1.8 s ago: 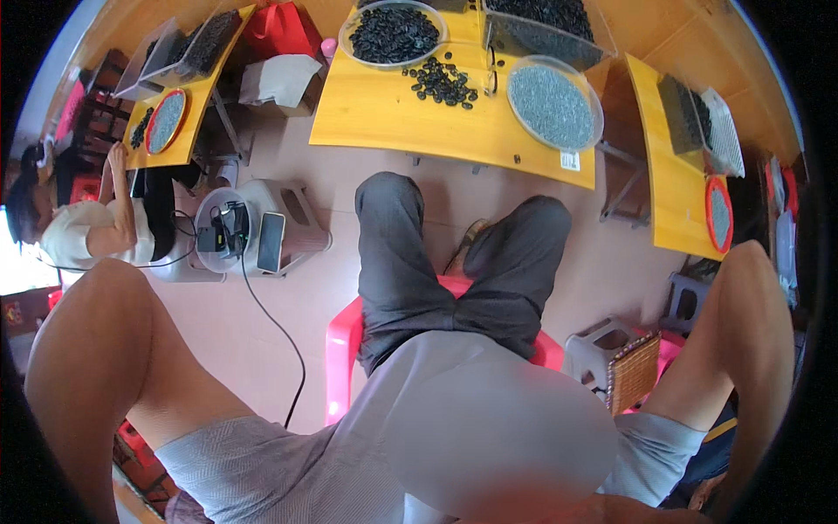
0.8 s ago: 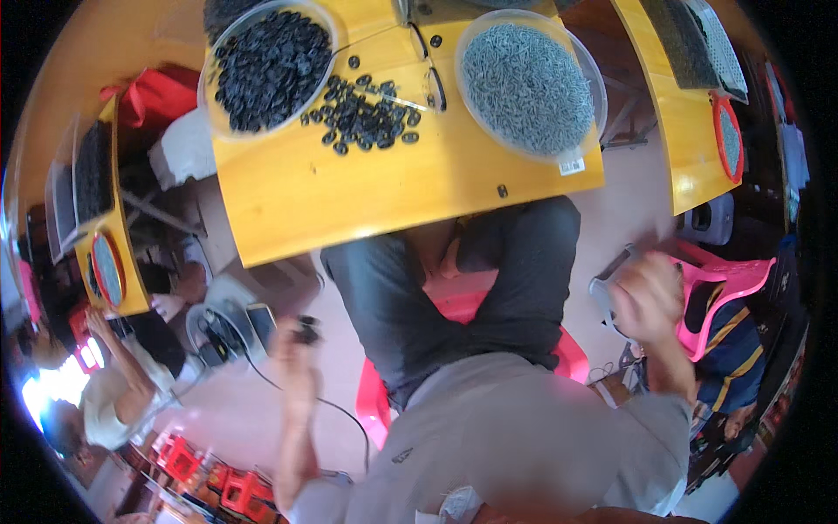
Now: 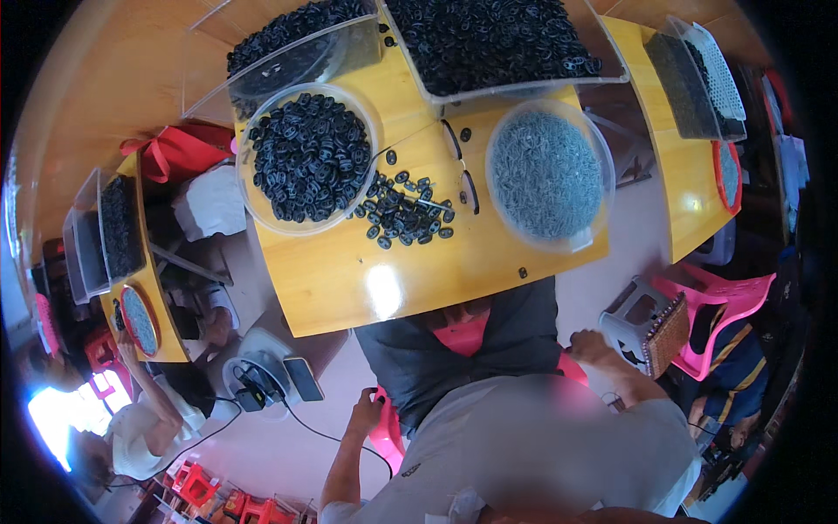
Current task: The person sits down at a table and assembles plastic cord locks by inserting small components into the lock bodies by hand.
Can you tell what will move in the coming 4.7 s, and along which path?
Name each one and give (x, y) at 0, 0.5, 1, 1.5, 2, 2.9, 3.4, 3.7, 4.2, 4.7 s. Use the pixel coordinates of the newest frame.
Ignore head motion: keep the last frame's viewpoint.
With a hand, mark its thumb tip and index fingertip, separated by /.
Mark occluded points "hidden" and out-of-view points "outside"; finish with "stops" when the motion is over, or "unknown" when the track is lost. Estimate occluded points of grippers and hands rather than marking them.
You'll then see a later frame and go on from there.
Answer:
black-framed eyeglasses: (461, 165) (455, 120) (440, 130) (475, 246) (480, 420) hidden hidden hidden hidden hidden
black cord lock body: (522, 272) (522, 272) (522, 272) (522, 272) (522, 272) (522, 272) (522, 272) (522, 272) (522, 255) (479, 305)
left hand: (380, 399)/(373, 388) (403, 401)/(398, 388) (426, 394)/(425, 380) (406, 316)/(353, 272) outside outside unknown
right hand: (567, 350)/(572, 347) (467, 210)/(472, 204) (490, 165)/(497, 167) (566, 373)/(577, 378) (576, 499)/(577, 515) (624, 473)/(636, 483) (634, 463)/(644, 468) (586, 438)/(595, 443) (524, 260)/(532, 251) (484, 304)/(487, 296)

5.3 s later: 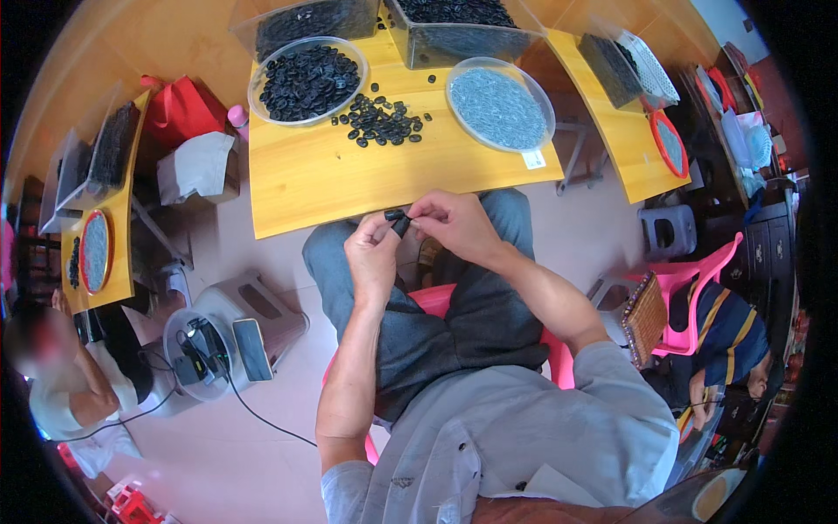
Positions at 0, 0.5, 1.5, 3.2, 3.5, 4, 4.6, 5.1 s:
black cord lock body: (405, 219) (383, 212) (376, 207) (380, 208) (379, 209) (384, 209) stops
small metal spring: hidden hidden (397, 156) (382, 203) (380, 202) (387, 204) stops
left hand: (394, 226)/(398, 213) (377, 214)/(376, 201) (368, 213)/(366, 199) (374, 214)/(372, 201) (373, 213)/(371, 201) (376, 221)/(376, 209) stops
right hand: (418, 219)/(415, 213) (423, 107)/(416, 108) (406, 159)/(394, 154) (388, 202)/(381, 197) (390, 204)/(384, 200) (394, 206)/(392, 203) stops

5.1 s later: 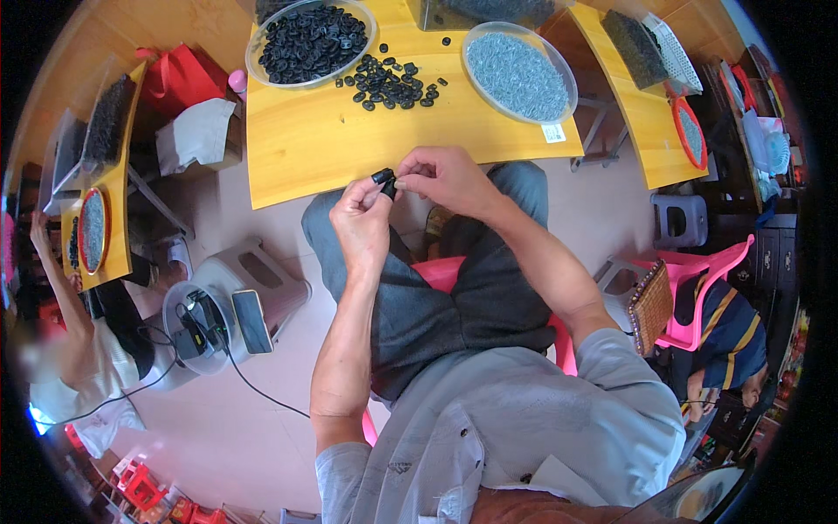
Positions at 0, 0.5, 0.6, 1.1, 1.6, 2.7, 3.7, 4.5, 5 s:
black cord lock body: (393, 182) (385, 177) (383, 177) (380, 177) (375, 172) (392, 175) (383, 178) (389, 179) (395, 179)
black cord lock plunger: hidden (409, 113) (409, 120) (414, 127) (401, 156) (398, 167) (397, 176) stops
small metal spring: (397, 179) (392, 178) (391, 178) (387, 176) (381, 169) hidden (388, 177) (395, 177) hidden
left hand: (385, 192)/(386, 177) (375, 188)/(376, 170) (375, 187)/(376, 170) (371, 186)/(370, 169) (366, 181)/(365, 166) (386, 181)/(388, 165) (370, 183)/(370, 170) (381, 183)/(381, 171) (388, 187)/(390, 173)
right hand: (406, 176)/(405, 176) (418, 115)/(418, 108) (420, 119)/(419, 111) (419, 128)/(418, 121) (412, 157)/(401, 148) (406, 163)/(393, 153) (404, 182)/(398, 168) (411, 173)/(400, 162) (411, 173)/(400, 166)

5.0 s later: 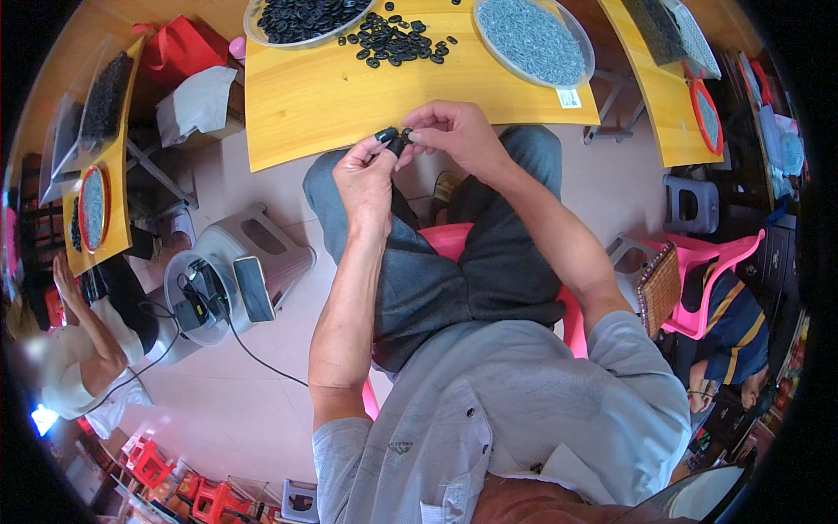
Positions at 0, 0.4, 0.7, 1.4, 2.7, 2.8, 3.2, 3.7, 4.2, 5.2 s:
black cord lock body: (401, 139) (403, 141) (399, 142) (428, 154) (417, 153) (418, 150) (423, 157) (420, 158) (411, 144) hidden
black cord lock plunger: (407, 134) (408, 134) (405, 136) (432, 150) (420, 149) (421, 147) (427, 154) hidden hidden hidden
left hand: (394, 147)/(395, 132) (395, 147)/(398, 133) (394, 148)/(396, 134) (416, 168)/(418, 143) (409, 165)/(402, 154) (409, 164)/(402, 150) (415, 168)/(409, 153) (414, 169)/(407, 160) (405, 161)/(390, 138) (386, 157)/(384, 139)
right hand: (418, 133)/(406, 125) (417, 132)/(410, 127) (415, 134)/(409, 129) (435, 144)/(435, 137) (429, 144)/(425, 142) (429, 140)/(423, 140) (431, 152)/(430, 144) (428, 156)/(429, 150) (416, 131)/(415, 128) (416, 57)/(416, 56)

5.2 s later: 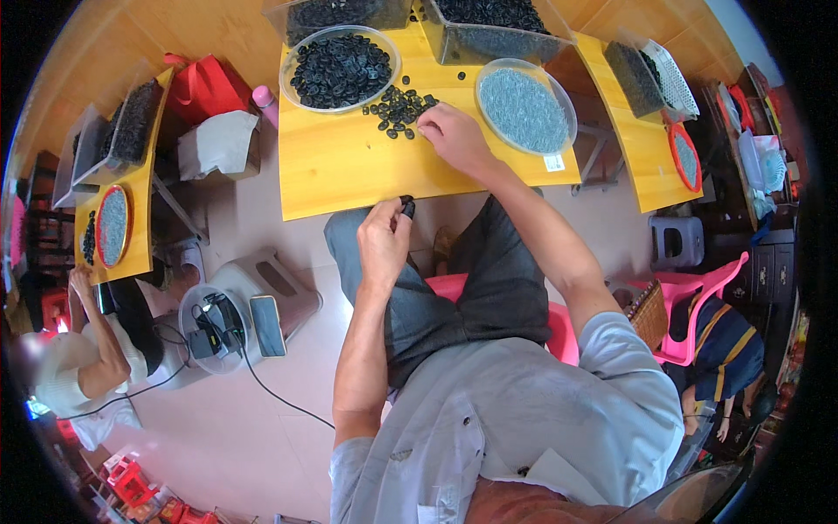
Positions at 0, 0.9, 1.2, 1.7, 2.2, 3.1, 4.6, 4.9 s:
right hand: (427, 130)/(426, 128) (429, 208)/(424, 202) (435, 205)/(429, 199) (433, 201)/(425, 197) (446, 189)/(445, 184) (525, 124)/(522, 119) (470, 158)/(463, 155) (424, 198)/(419, 194)

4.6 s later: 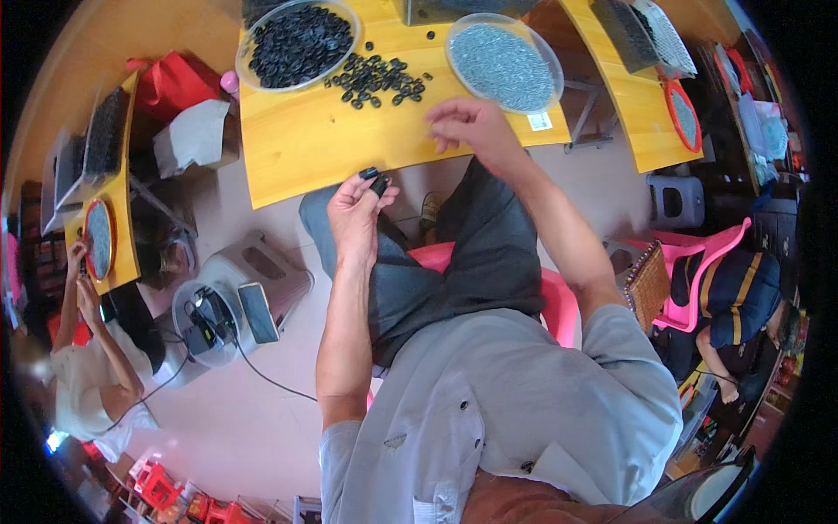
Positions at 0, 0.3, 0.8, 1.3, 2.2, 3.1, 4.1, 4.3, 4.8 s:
black cord lock body: (386, 181) (382, 177) (382, 176) (383, 179) (387, 178) (367, 175) (379, 175) (383, 177) (385, 179)
black cord lock plunger: hidden hidden hidden hidden hidden (380, 109) (394, 170) stops
left hand: (377, 185)/(376, 172) (374, 184)/(373, 171) (376, 186)/(374, 171) (377, 189)/(376, 174) (379, 186)/(380, 172) (357, 185)/(355, 170) (373, 186)/(370, 172) (375, 188)/(373, 171) (379, 190)/(378, 173)
right hand: (441, 123)/(434, 120) (394, 171)/(390, 166) (392, 169)/(386, 166) (393, 175)/(389, 174) (399, 177)/(394, 169) (383, 113)/(391, 103) (399, 170)/(393, 163) stops

